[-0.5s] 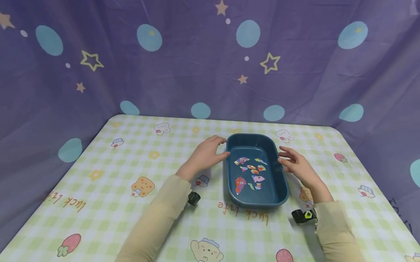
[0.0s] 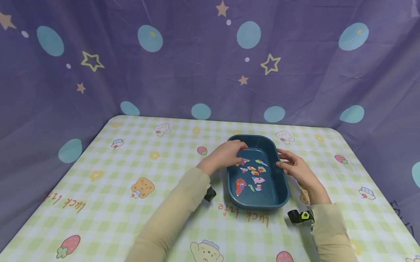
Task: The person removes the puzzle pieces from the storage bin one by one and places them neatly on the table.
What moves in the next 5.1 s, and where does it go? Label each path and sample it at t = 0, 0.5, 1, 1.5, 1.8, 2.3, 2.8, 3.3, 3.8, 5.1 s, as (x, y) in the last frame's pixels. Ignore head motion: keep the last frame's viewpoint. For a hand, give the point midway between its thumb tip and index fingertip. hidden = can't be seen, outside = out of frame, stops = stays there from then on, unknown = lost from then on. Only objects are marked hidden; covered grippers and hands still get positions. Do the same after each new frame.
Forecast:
purple and red puzzle piece: (243, 162) (243, 162) (246, 161) (245, 161) (246, 160) (248, 159) (250, 154) (242, 146) (227, 140) (213, 147)
left hand: (241, 154) (244, 159) (240, 162) (238, 161) (240, 161) (244, 159) (246, 153) (237, 145) (223, 139) (209, 144)

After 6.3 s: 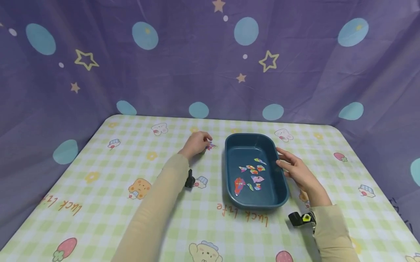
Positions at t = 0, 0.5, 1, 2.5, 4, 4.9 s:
pink puzzle piece: (257, 178) (257, 178) (257, 178) (260, 179) (259, 170) (234, 147)
left hand: (206, 142) (212, 139) (228, 143) (256, 181) (255, 171) (231, 147)

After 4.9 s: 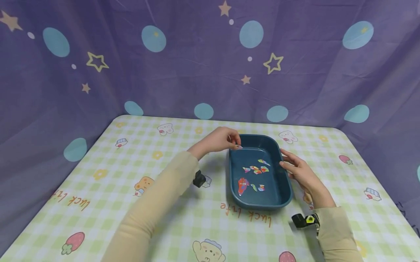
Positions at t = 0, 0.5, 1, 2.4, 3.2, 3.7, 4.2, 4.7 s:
pink puzzle piece: (238, 147) (222, 142) (205, 143) (202, 148) stops
left hand: (235, 147) (218, 141) (204, 142) (197, 146) (198, 145) (210, 144) (226, 148) (238, 155)

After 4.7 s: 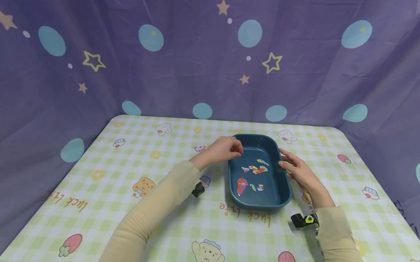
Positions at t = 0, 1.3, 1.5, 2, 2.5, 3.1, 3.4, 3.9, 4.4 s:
small multicolored puzzle piece: (261, 187) (261, 187) (262, 188) (262, 188) (264, 188) (264, 177) (261, 171) (247, 158) (225, 147)
left hand: (237, 155) (259, 188) (260, 189) (260, 189) (258, 189) (257, 179) (255, 172) (243, 159) (221, 148)

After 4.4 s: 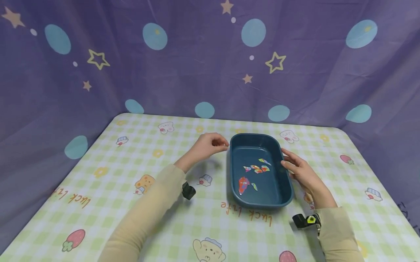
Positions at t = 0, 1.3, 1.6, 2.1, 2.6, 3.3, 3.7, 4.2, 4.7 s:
small multicolored puzzle piece: (227, 146) (193, 146) (192, 146) (191, 146) hidden hidden hidden (191, 146) (191, 146)
left hand: (223, 147) (188, 143) (187, 143) (187, 144) (189, 140) (210, 142) (223, 147) (238, 156) (250, 170)

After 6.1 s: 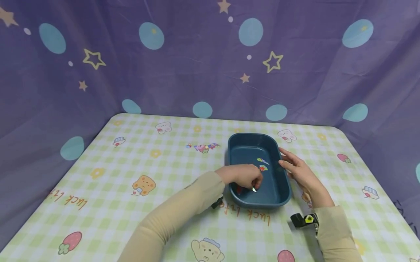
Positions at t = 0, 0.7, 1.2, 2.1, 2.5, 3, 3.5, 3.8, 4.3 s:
narrow green puzzle piece: (254, 189) (257, 189) (259, 184) (237, 148) (218, 142) (197, 139) (185, 140) (184, 143) (182, 144)
left hand: (249, 188) (253, 189) (255, 185) (233, 150) (214, 144) (192, 140) (180, 141) stops

